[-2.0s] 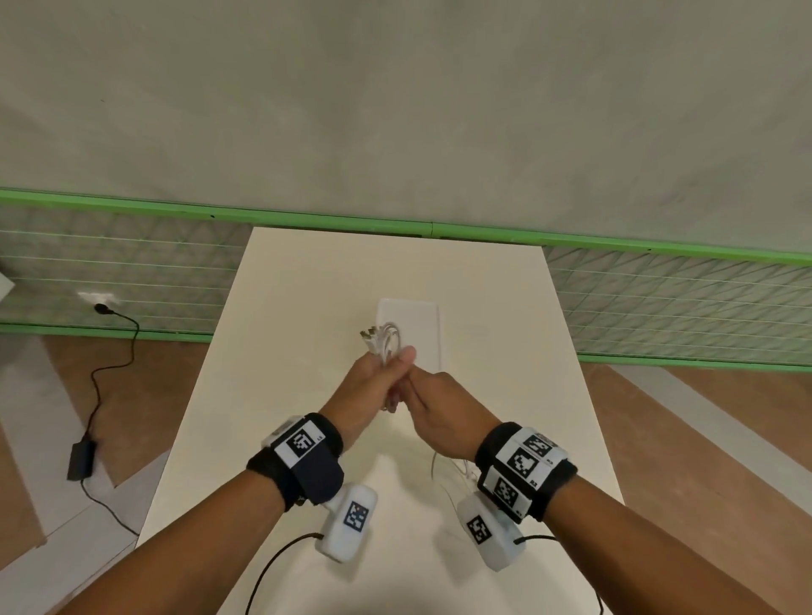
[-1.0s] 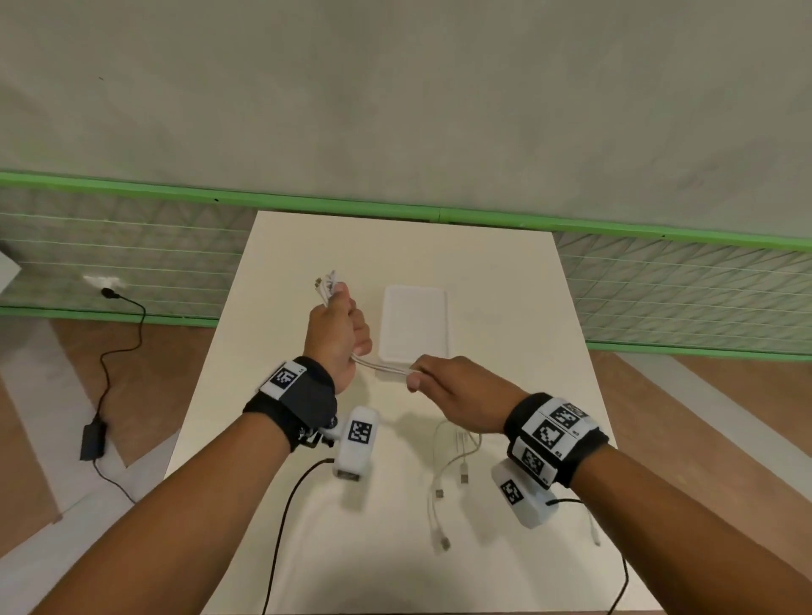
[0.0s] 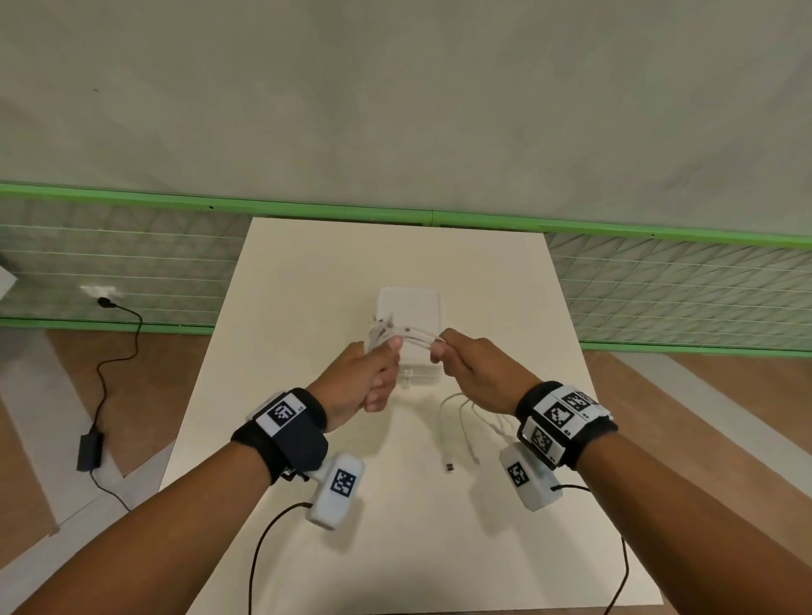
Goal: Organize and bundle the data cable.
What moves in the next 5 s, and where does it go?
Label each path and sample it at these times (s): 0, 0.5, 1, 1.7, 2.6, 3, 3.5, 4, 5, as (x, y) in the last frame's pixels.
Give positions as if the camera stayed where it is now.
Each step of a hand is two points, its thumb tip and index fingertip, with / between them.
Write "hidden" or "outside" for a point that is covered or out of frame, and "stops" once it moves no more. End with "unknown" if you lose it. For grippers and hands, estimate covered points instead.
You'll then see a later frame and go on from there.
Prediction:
white data cable bundle: (391, 339) (391, 341) (375, 336) (336, 313) (381, 360) (386, 345) (382, 339) (338, 305) (430, 416)
left hand: (399, 339)/(381, 371) (431, 342)/(413, 367) (398, 320)/(406, 352) (354, 304)/(350, 331) (405, 364)/(396, 394) (401, 331)/(403, 366) (409, 330)/(417, 352) (360, 297)/(368, 315) (416, 431)/(422, 419)
right hand: (437, 343)/(441, 364) (422, 361)/(415, 378) (403, 372)/(394, 360) (428, 384)/(435, 396) (430, 365)/(440, 386) (418, 339)/(418, 365) (387, 394)/(381, 365) (408, 376)/(387, 344) (406, 428)/(410, 394)

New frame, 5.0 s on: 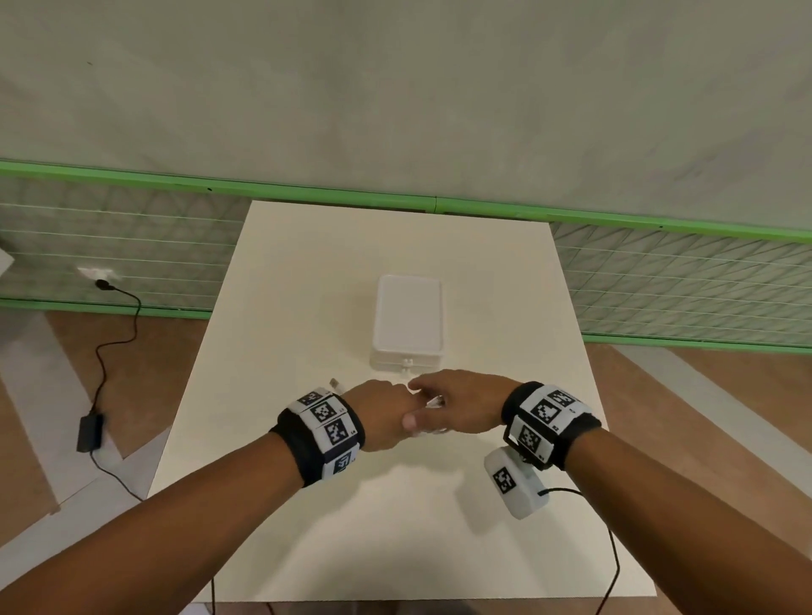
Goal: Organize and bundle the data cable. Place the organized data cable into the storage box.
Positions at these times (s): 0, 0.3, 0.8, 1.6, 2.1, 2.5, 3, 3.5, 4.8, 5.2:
white data cable bundle: (429, 407) (430, 426) (416, 416) (424, 385) (412, 342) (412, 343) (408, 342) (406, 341) (400, 381) (402, 378)
clear plastic storage box drawer: (406, 366) (406, 366) (406, 366) (406, 366) (406, 366) (405, 361) (404, 385) (399, 397) (381, 358) (381, 358)
left hand: (414, 421)/(420, 409) (405, 423)/(401, 414) (402, 421)/(401, 411) (408, 398)/(417, 369) (389, 393)/(397, 392) (406, 369)/(409, 377) (404, 407)/(407, 413) (383, 423)/(385, 440) (380, 350)/(390, 343) (379, 348)/(389, 341)
right hand: (404, 419)/(409, 384) (410, 450)/(413, 449) (418, 430)/(417, 421) (433, 400)/(443, 401) (424, 353)/(427, 351) (424, 355)/(427, 351) (423, 354)/(427, 351) (421, 353)/(427, 351) (417, 400)/(422, 397) (412, 412)/(414, 404)

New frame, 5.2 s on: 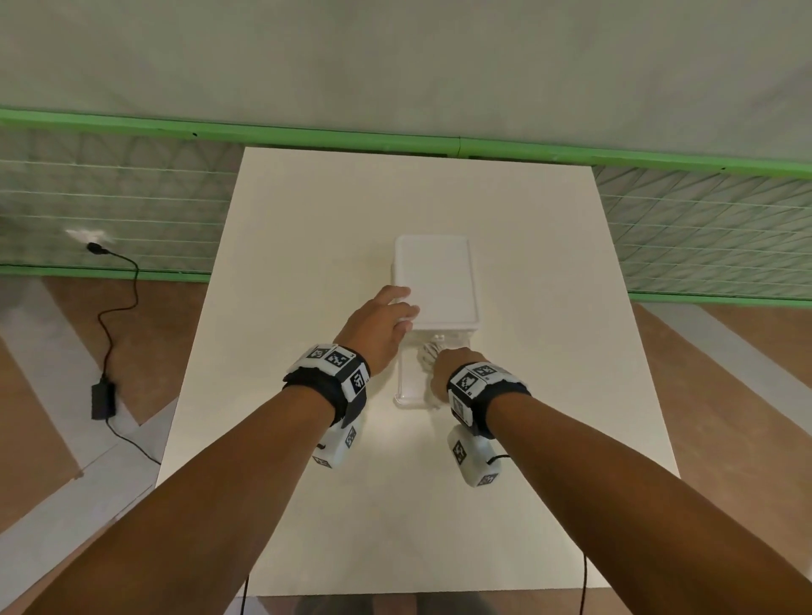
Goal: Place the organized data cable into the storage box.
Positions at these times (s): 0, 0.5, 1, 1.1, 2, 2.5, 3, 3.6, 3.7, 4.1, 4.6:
right hand: (441, 392)/(443, 383) (438, 378)/(449, 358) (424, 365)/(442, 356) (413, 364)/(448, 350) (435, 371)/(445, 361) (442, 373)/(447, 381) (465, 369)/(452, 360) (467, 380)/(442, 344) (471, 379)/(441, 350) (465, 369)/(453, 350) (425, 374)/(407, 353)

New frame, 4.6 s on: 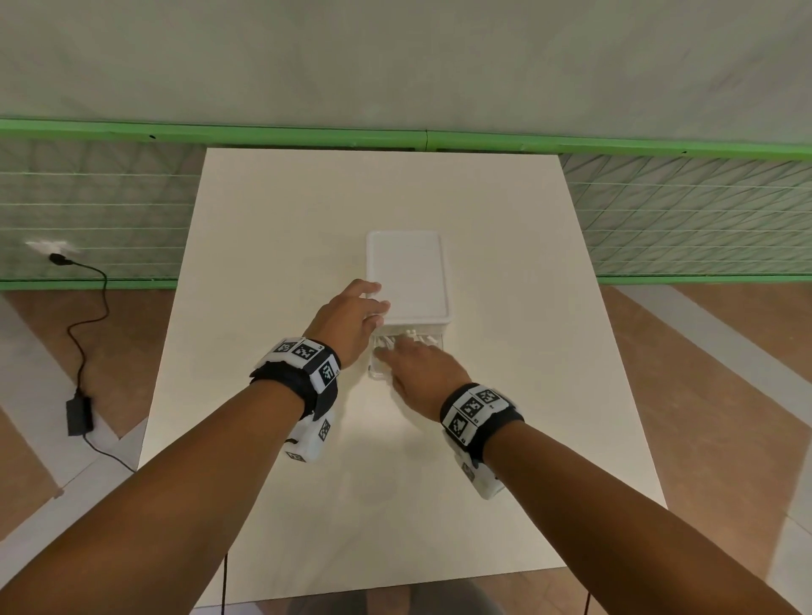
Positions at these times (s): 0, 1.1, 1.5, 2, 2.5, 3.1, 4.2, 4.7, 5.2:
clear plastic storage box drawer: (393, 360) (393, 360) (414, 359) (411, 346) (412, 339) (409, 338) (412, 327) stops
right hand: (399, 370)/(380, 351) (422, 347)/(418, 349) (414, 365)/(401, 385) (407, 349)/(400, 371) (445, 343)/(412, 360) (436, 340)/(415, 354) (403, 339)/(398, 340) (429, 331)/(420, 343) (406, 339)/(410, 347)

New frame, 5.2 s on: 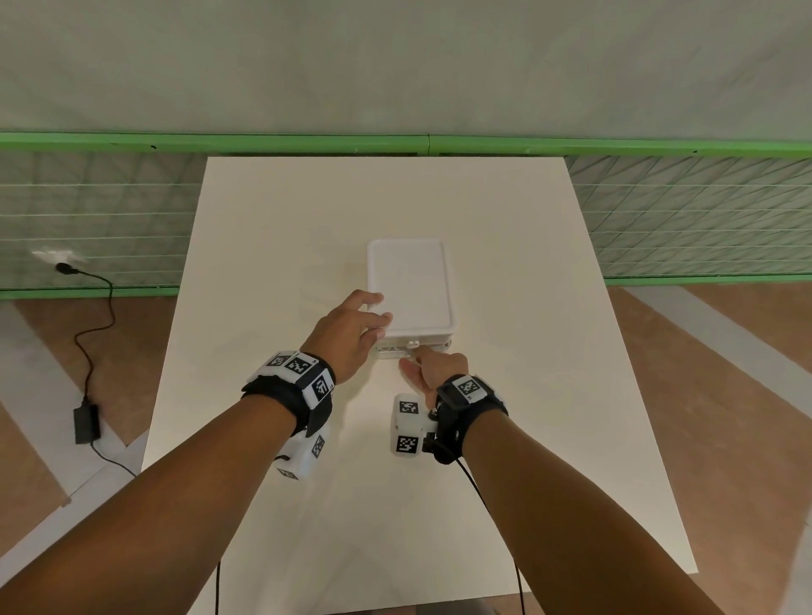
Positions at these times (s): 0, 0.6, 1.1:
right hand: (409, 351)/(413, 358) (441, 344)/(420, 351) (426, 354)/(418, 354)

